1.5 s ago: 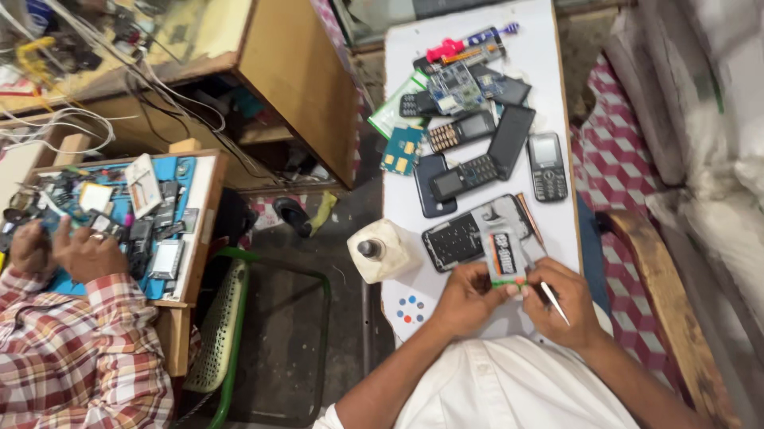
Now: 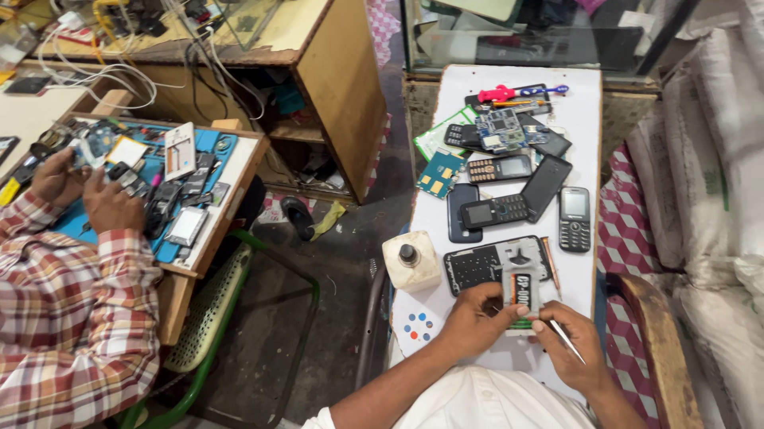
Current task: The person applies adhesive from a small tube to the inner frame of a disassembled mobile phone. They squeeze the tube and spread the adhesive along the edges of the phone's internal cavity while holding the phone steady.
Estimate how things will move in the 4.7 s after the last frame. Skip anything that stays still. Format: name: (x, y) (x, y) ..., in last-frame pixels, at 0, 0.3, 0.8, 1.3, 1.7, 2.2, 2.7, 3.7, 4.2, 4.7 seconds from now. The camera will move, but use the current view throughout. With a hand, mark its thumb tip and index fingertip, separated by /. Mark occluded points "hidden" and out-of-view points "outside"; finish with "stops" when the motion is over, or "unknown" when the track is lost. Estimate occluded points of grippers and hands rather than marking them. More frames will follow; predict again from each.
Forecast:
silver CP-0002 adhesive tube: (522, 296) (514, 306) (521, 311) (521, 309) (515, 305) (524, 305) (522, 300) (524, 292) stops
left hand: (522, 311)/(519, 308) (521, 312)/(522, 310) (524, 315)/(522, 311) (521, 310)/(510, 308) (517, 305)/(513, 300) (528, 328)/(526, 318) (526, 320)/(525, 315) (524, 326)/(525, 315) (520, 319)/(521, 321) (521, 316)/(515, 318)

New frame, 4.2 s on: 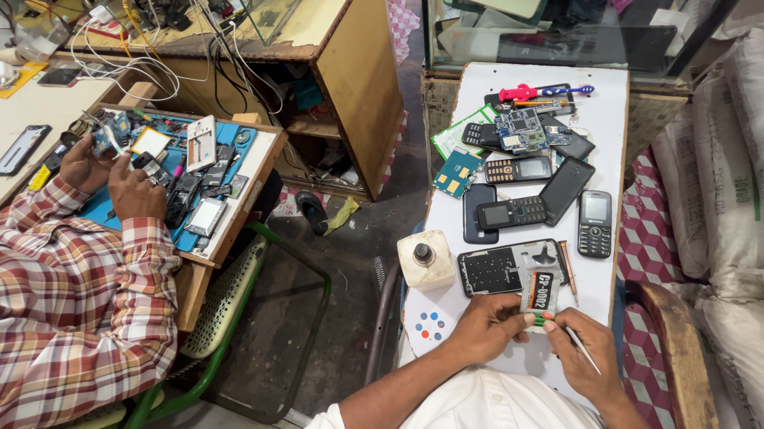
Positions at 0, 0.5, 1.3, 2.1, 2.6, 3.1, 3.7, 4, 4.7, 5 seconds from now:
silver CP-0002 adhesive tube: (542, 293) (538, 292) (534, 294) (548, 297) (551, 300) (548, 300) (545, 298) (542, 296) (559, 288) (562, 290)
slim silver metal tool: (581, 348) (587, 346) (584, 331) (582, 333) (599, 340) (590, 339) (585, 340) (581, 340) (595, 336) (589, 338)
left hand: (532, 319)/(533, 320) (533, 315)/(527, 317) (529, 312)/(529, 310) (535, 321)/(543, 308) (539, 323)/(536, 313) (535, 330)/(540, 312) (532, 313)/(531, 315) (529, 307)/(528, 306) stops
right hand: (547, 323)/(551, 329) (551, 328)/(553, 335) (556, 332)/(560, 310) (545, 329)/(549, 324) (553, 328)/(564, 312) (560, 316)/(553, 313) (559, 312)/(551, 309) (550, 315)/(547, 314) (564, 317)/(551, 315) (560, 318)/(547, 318)

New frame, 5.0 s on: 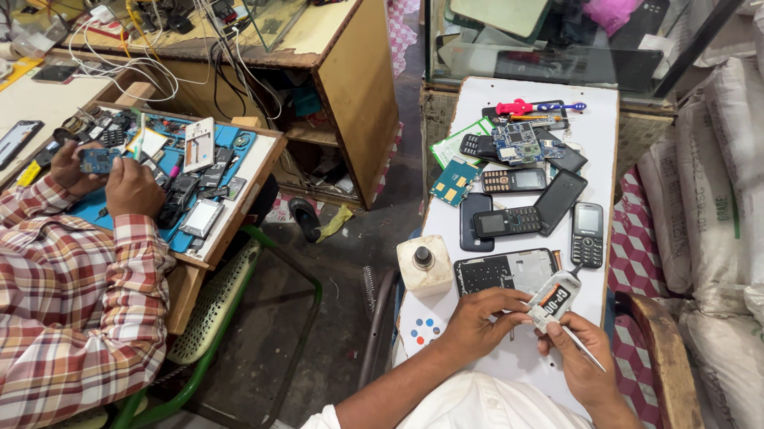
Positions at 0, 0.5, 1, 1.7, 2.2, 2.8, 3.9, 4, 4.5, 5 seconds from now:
silver CP-0002 adhesive tube: (555, 299) (553, 301) (549, 302) (552, 305) (550, 305) (548, 307) (539, 307) (538, 306) stops
slim silver metal tool: (581, 347) (578, 352) (580, 353) (581, 353) (582, 354) (579, 354) (573, 349) (572, 350) (570, 350) (563, 348)
left hand: (526, 319)/(526, 311) (528, 314)/(523, 310) (525, 312)/(508, 300) (529, 320)/(528, 304) (528, 321)/(526, 315) (523, 319)/(527, 313) (526, 325)/(517, 318) (526, 324)/(517, 314) stops
right hand: (553, 328)/(541, 327) (549, 329)/(540, 328) (548, 329)/(541, 329) (549, 330)/(542, 329) (549, 331)/(543, 331) (547, 331)/(544, 329) (535, 330)/(540, 336) (534, 330)/(540, 336) (532, 328)/(530, 322) (530, 323)/(534, 326)

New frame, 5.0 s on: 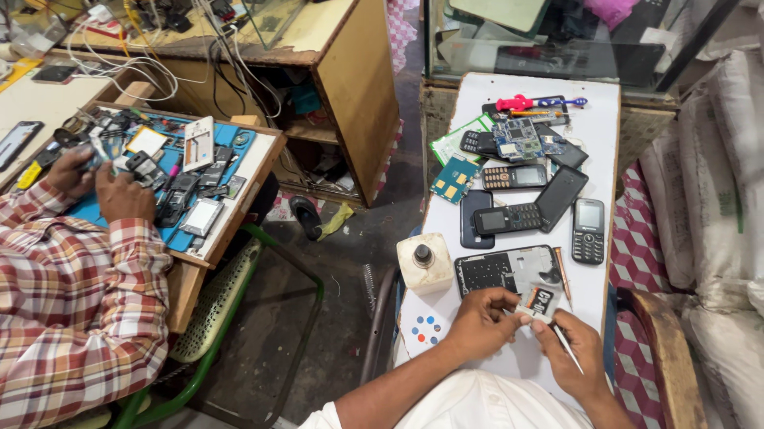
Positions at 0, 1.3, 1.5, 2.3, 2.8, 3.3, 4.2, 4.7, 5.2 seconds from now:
silver CP-0002 adhesive tube: (541, 300) (538, 306) (537, 299) (529, 300) (531, 305) (535, 315) (536, 314) (547, 315) (543, 315)
slim silver metal tool: (567, 348) (581, 331) (578, 329) (575, 339) (578, 342) (570, 345) (568, 357) (576, 334) (581, 348)
left hand: (525, 320)/(521, 310) (528, 318)/(530, 306) (524, 317)/(524, 307) (526, 316)/(513, 316) (529, 325)/(526, 313) (529, 332)/(531, 319) (517, 317)/(515, 314) (533, 331)/(533, 317) (533, 326)/(525, 327)
right hand: (533, 323)/(538, 326) (545, 320)/(554, 312) (542, 321)/(547, 313) (538, 322)/(533, 319) (538, 328)/(532, 320) (535, 335)/(528, 329) (533, 337)/(548, 328) (546, 329)/(553, 331) (545, 326)/(549, 335)

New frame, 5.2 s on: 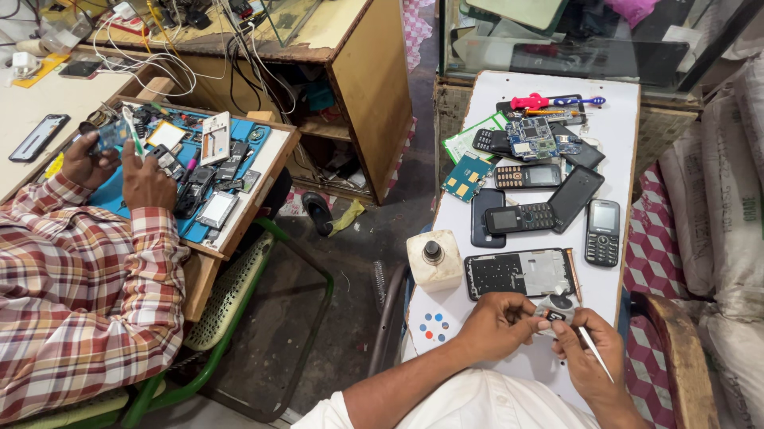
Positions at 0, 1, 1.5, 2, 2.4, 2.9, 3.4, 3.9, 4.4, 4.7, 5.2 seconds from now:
silver CP-0002 adhesive tube: (555, 315) (536, 306) (547, 307) (539, 301) (543, 311) (535, 307) (530, 313) (540, 316) (537, 309) (520, 315) (500, 305)
slim silver metal tool: (593, 349) (580, 333) (592, 324) (583, 331) (587, 341) (570, 326) (565, 339) (570, 335) (570, 339) (585, 333) (548, 326)
left hand: (544, 325)/(536, 326) (536, 307)/(532, 308) (545, 324)/(550, 299) (533, 303)/(530, 311) (543, 329)/(533, 318) (540, 329)/(536, 310) (535, 324)/(537, 311) (548, 336)/(546, 309) (541, 325)/(547, 297) (525, 328)/(529, 305) (510, 316)/(508, 293)
right hand: (556, 326)/(561, 335) (546, 317)/(544, 314) (555, 309)/(555, 312) (557, 318)/(553, 300) (559, 314)/(564, 316) (558, 318)/(562, 322) (546, 316)/(550, 324) (555, 317)/(560, 332) (553, 319)/(556, 332) (556, 328)/(560, 323) (538, 332)/(537, 320)

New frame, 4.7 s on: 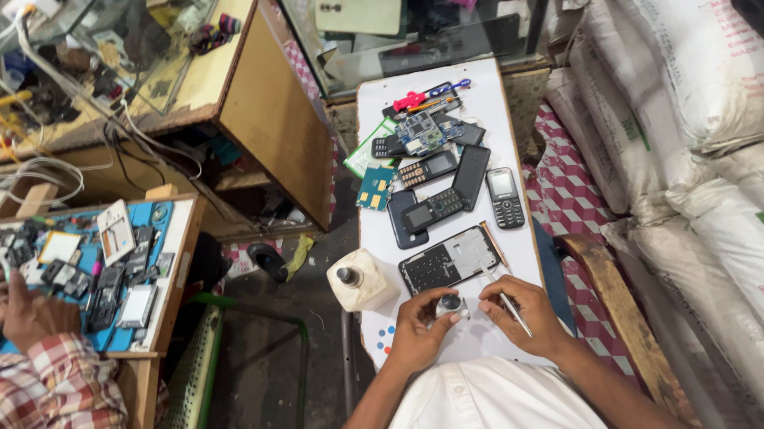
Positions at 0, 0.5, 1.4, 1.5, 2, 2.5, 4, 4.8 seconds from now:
silver CP-0002 adhesive tube: (450, 306) (431, 303) (440, 299) (443, 304) (452, 312) (457, 313) (437, 306) (448, 307)
slim silver metal tool: (506, 303) (476, 307) (505, 295) (516, 290) (495, 168) (480, 84) hidden hidden
small narrow gray piece: hidden hidden (467, 313) (467, 313) (467, 313) (467, 313) (467, 313) (470, 293)
left hand: (458, 317)/(455, 294) (443, 310)/(435, 289) (449, 306)/(449, 290) (450, 309)/(451, 292) (457, 318)/(458, 300) (460, 317)/(463, 299) (437, 307)/(443, 294) (459, 320)/(457, 293)
right hand: (481, 307)/(484, 301) (469, 317)/(465, 306) (498, 295)/(482, 285) (508, 283)/(488, 264) (506, 109)/(512, 102) (490, 96)/(493, 93) (474, 328)/(465, 295) (476, 320)/(475, 304)

